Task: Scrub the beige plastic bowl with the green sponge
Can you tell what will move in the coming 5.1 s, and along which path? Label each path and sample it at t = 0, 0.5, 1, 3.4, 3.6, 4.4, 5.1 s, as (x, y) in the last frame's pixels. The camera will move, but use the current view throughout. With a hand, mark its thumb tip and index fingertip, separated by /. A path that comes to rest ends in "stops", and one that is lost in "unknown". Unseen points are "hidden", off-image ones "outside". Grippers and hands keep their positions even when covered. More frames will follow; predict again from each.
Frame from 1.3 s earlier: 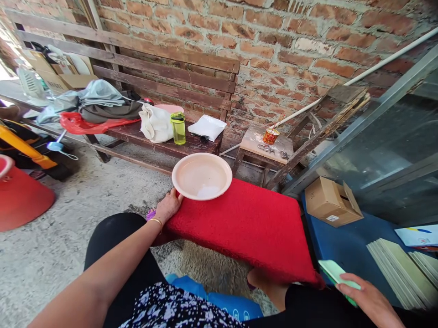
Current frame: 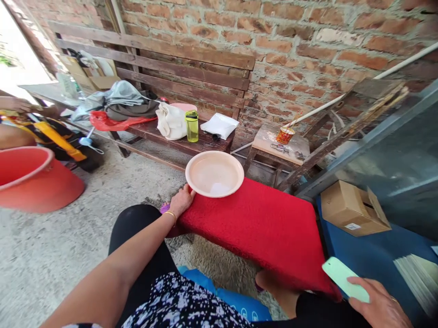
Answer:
light green scrub brush: hidden (230, 238) (232, 229) (279, 279) (277, 272) (267, 236) (263, 236)

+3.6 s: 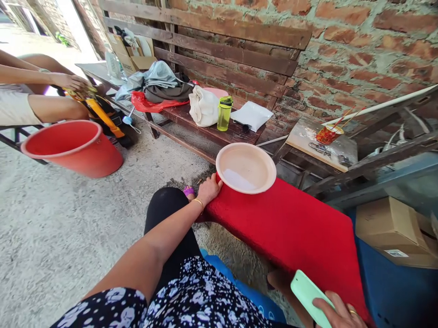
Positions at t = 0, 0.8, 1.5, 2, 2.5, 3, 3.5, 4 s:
light green scrub brush: (303, 284) (297, 245) (292, 244) (284, 254) (254, 224) (312, 247) (302, 239) (287, 230)

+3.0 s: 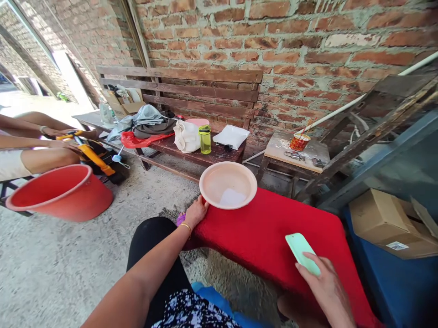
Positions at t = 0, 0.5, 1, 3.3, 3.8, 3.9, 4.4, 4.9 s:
light green scrub brush: (303, 253) (294, 247) (278, 240) (318, 274) (261, 255) (273, 260) (298, 261) (290, 263)
right hand: (300, 261)/(301, 254) (286, 251)/(290, 246) (275, 248)/(278, 241) (317, 280)/(316, 272) (265, 267)/(261, 257) (280, 273)/(276, 264) (299, 271)/(297, 262) (290, 274)/(290, 259)

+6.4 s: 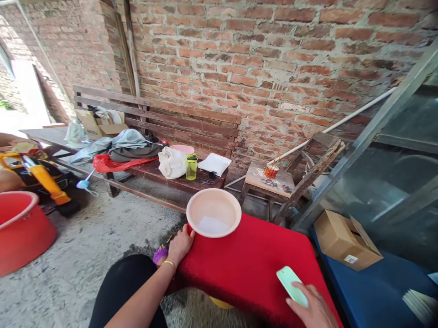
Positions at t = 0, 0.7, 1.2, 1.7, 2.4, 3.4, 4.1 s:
light green scrub brush: (293, 287) (279, 269) (246, 253) (265, 257) (270, 250) (250, 219) (326, 261)
left hand: (194, 230)/(188, 228) (193, 230)/(188, 227) (194, 232)/(188, 228) (187, 230)/(186, 230) (193, 228)/(190, 228) (185, 234)/(187, 230) (184, 230)/(184, 229)
right hand: (284, 289)/(283, 278) (276, 275)/(275, 268) (246, 260)/(247, 252) (264, 262)/(265, 256) (267, 254)/(270, 251) (249, 227)/(249, 221) (323, 257)/(324, 259)

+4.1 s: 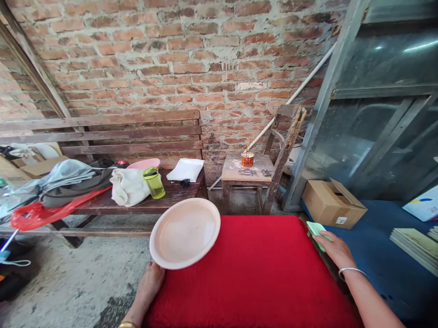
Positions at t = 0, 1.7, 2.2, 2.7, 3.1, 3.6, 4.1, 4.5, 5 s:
light green scrub brush: (319, 236) (298, 240) (298, 241) (254, 224) (238, 222) (333, 252) (332, 259) (349, 272) (326, 268)
left hand: (159, 263)/(162, 261) (160, 268)/(157, 271) stops
right hand: (315, 234)/(317, 234) (303, 250)/(298, 242) (302, 249)/(300, 241) (246, 229)/(248, 223) (239, 231)/(241, 223) (325, 252)/(331, 252) (330, 265)/(330, 259) (343, 270)/(345, 268) (321, 276)/(324, 268)

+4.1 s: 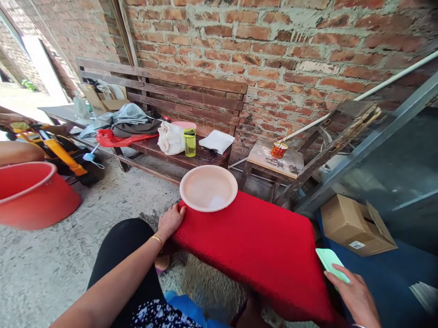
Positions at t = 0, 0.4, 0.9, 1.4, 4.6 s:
light green scrub brush: (333, 266) (346, 284) (324, 269) (320, 283) (342, 291)
left hand: (184, 207)/(179, 209) (184, 207)/(179, 208) (184, 207)/(180, 209) (184, 207)/(179, 208) (324, 287)/(321, 295)
right hand: (329, 269)/(330, 266) (340, 279)/(342, 280) (316, 271)/(321, 269) (320, 294)/(320, 284) (334, 293)/(336, 293)

